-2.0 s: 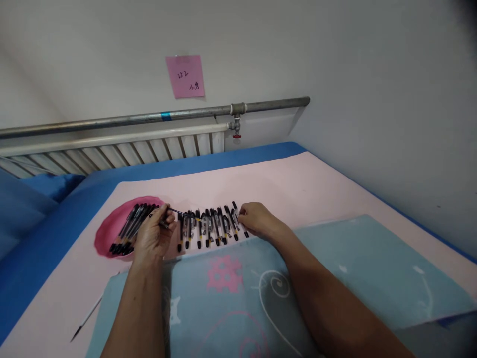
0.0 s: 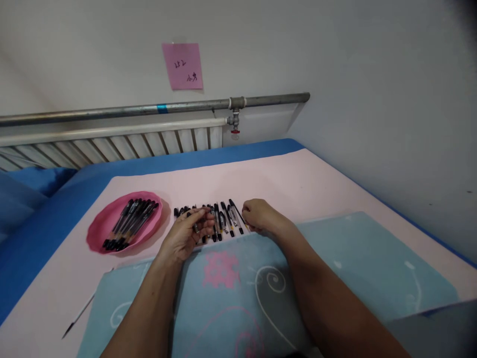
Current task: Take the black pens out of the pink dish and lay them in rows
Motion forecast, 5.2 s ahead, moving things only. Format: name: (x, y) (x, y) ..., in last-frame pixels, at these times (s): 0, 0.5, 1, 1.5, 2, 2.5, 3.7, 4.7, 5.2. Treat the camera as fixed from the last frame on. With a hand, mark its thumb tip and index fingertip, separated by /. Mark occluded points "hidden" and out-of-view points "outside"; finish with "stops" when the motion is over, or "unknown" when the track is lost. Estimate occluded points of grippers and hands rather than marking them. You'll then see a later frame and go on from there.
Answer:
black pen with clear barrel: hidden hidden hidden hidden hidden hidden hidden (161, 196) (206, 220)
black and clear pen cap: (196, 228) (196, 228) (198, 229) (202, 230) (196, 226) (205, 223) (238, 212) hidden hidden
left hand: (205, 210)/(208, 209) (205, 211)/(209, 210) (207, 212)/(211, 212) (207, 211)/(213, 210) (205, 206)/(208, 209) (206, 210)/(212, 212) (134, 209)/(132, 205) (163, 197)/(161, 199) (187, 195)/(193, 196)
right hand: (246, 216)/(243, 220) (247, 223)/(242, 222) (243, 212)/(240, 213) (216, 222)/(210, 223) (250, 217)/(246, 221) (248, 215)/(245, 221) (243, 211)/(244, 214) (228, 204)/(224, 209) (214, 225)/(214, 234)

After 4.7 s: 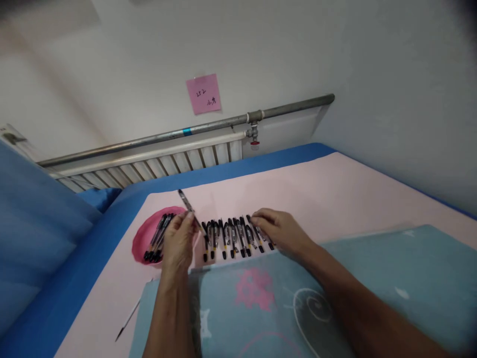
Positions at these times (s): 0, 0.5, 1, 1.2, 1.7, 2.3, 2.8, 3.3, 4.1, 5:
black pen with clear barrel: (192, 213) (235, 236) (237, 238) (237, 239) (239, 236) (240, 236) (241, 238) (241, 232) (277, 224) (273, 229)
thin black ink refill: hidden hidden hidden hidden hidden hidden hidden (208, 224) (213, 224) (230, 235)
black and clear pen cap: hidden hidden hidden (203, 223) (203, 223) (203, 223) (202, 223) (188, 229) (182, 223) (199, 225)
left hand: (193, 214)/(191, 216) (215, 212)/(220, 211) (213, 217)/(216, 213) (218, 219)/(222, 216) (216, 217)/(219, 213) (216, 218)/(219, 213) (217, 218)/(219, 214) (197, 214)/(195, 214) (195, 215)/(192, 217) (215, 219)/(212, 220)
right hand: (255, 219)/(251, 224) (242, 241)/(244, 251) (242, 241)/(246, 252) (242, 243)/(245, 251) (239, 242)/(242, 242) (241, 236)/(242, 240) (239, 237)/(239, 243) (244, 234)/(244, 236) (276, 220)/(274, 223) (276, 227)/(271, 226)

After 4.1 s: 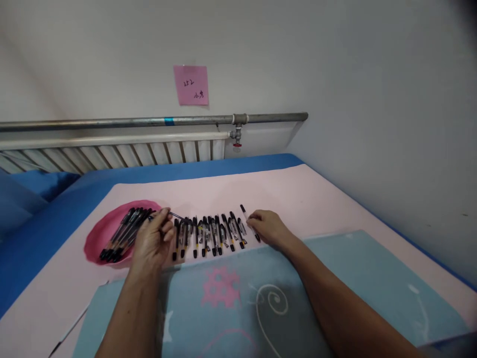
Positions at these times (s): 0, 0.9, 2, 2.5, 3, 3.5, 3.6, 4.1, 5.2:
thin black ink refill: (186, 220) (203, 233) (251, 218) (250, 229) hidden hidden hidden hidden hidden
black and clear pen cap: (152, 218) (171, 220) (201, 237) (202, 238) (206, 241) (206, 242) (206, 242) (206, 242) (250, 215)
left hand: (167, 210)/(164, 212) (189, 215)/(186, 216) (215, 221)/(214, 223) (214, 222)/(215, 224) (212, 221)/(221, 222) (217, 222)/(221, 223) (216, 221)/(219, 223) (216, 224)/(219, 224) (215, 217)/(219, 210)
right hand: (249, 219)/(247, 222) (248, 225)/(244, 225) (251, 220)/(249, 221) (254, 224)/(249, 227) (223, 237)/(219, 236) (258, 223)/(253, 224) (261, 226)/(256, 227) (258, 229)/(254, 233) (252, 218)/(245, 217)

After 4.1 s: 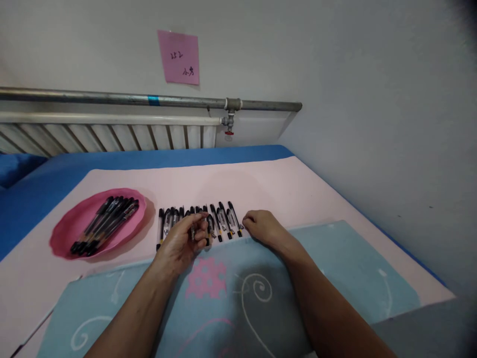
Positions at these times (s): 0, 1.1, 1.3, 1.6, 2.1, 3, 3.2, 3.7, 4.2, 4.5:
black pen with clear barrel: hidden hidden hidden hidden hidden hidden hidden hidden (108, 196) (208, 201)
black and clear pen cap: (192, 234) (240, 206) (240, 211) (238, 212) (239, 214) (238, 213) (238, 213) (238, 213) (238, 213) hidden
left hand: (203, 215)/(207, 215) (203, 208)/(208, 199) (196, 206)/(203, 201) (194, 206)/(203, 202) (187, 202)/(196, 201) (103, 201)/(103, 199) (86, 209)/(86, 204) (116, 216)/(110, 214) (115, 200)/(118, 198) (208, 197)/(205, 193)
right hand: (246, 220)/(242, 224) (241, 208)/(235, 207) (245, 211)/(240, 210) (244, 210)/(241, 213) (242, 211)/(239, 211) (248, 215)/(242, 214) (250, 212)/(245, 211) (247, 212)/(244, 214) (249, 207)/(245, 211) (235, 210)/(230, 216)

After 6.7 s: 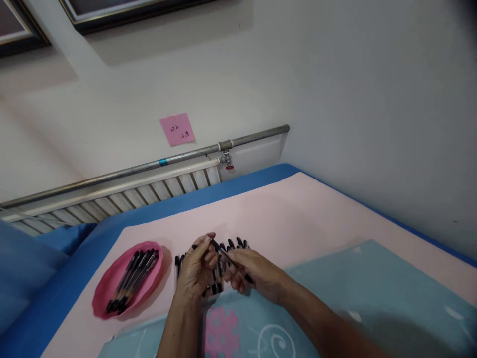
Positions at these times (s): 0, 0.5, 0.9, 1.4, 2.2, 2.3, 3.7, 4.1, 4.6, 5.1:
black pen with clear barrel: (233, 262) (233, 260) (231, 258) (232, 255) (252, 246) (254, 246) (252, 252) stops
thin black ink refill: hidden hidden hidden hidden (199, 242) (199, 242) (233, 256) (255, 244) (256, 251) hidden
black and clear pen cap: (195, 247) (195, 247) (191, 246) (197, 251) (174, 254) (175, 253) (210, 253) (208, 255) (210, 255) (227, 261)
left hand: (211, 236)/(213, 234) (210, 236)/(213, 233) (205, 235)/(207, 232) (209, 240)/(209, 235) (183, 239)/(181, 238) (183, 238)/(183, 238) (223, 242)/(222, 242) (218, 243)/(220, 241) (220, 244)/(222, 241) (226, 241)/(233, 241)
right hand: (228, 255)/(227, 263) (228, 255)/(230, 259) (228, 257)/(232, 259) (230, 253)/(234, 260) (249, 241)/(248, 246) (251, 242)/(249, 246) (242, 256)/(237, 259) (261, 246)/(257, 249) (259, 247)/(256, 250) (237, 257)/(230, 256)

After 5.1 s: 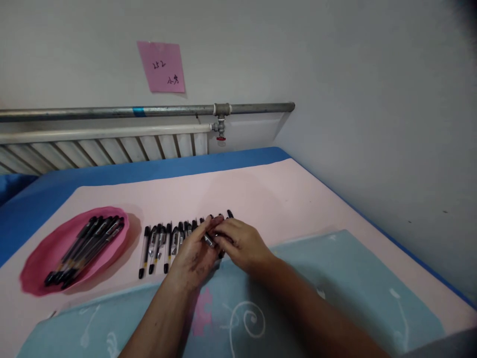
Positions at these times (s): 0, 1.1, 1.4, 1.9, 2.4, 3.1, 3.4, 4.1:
black and clear pen cap: (209, 239) (184, 231) (184, 233) (186, 232) (187, 233) (237, 213) (240, 219) (235, 224)
small metal pen tip: hidden (245, 204) (241, 204) (243, 234) (241, 237) hidden hidden hidden
left hand: (210, 217)/(219, 218) (201, 219)/(201, 218) (201, 219)/(201, 218) (202, 220)/(201, 219) (204, 220)/(203, 219) (206, 212)/(210, 210) (192, 209)/(196, 210) (137, 211)/(136, 207)
right hand: (221, 235)/(213, 234) (264, 206)/(258, 203) (245, 206)/(241, 206) (245, 225)/(241, 231) (245, 229)/(241, 235) (237, 222)/(234, 217) (242, 223)/(240, 219) (243, 220)/(239, 223)

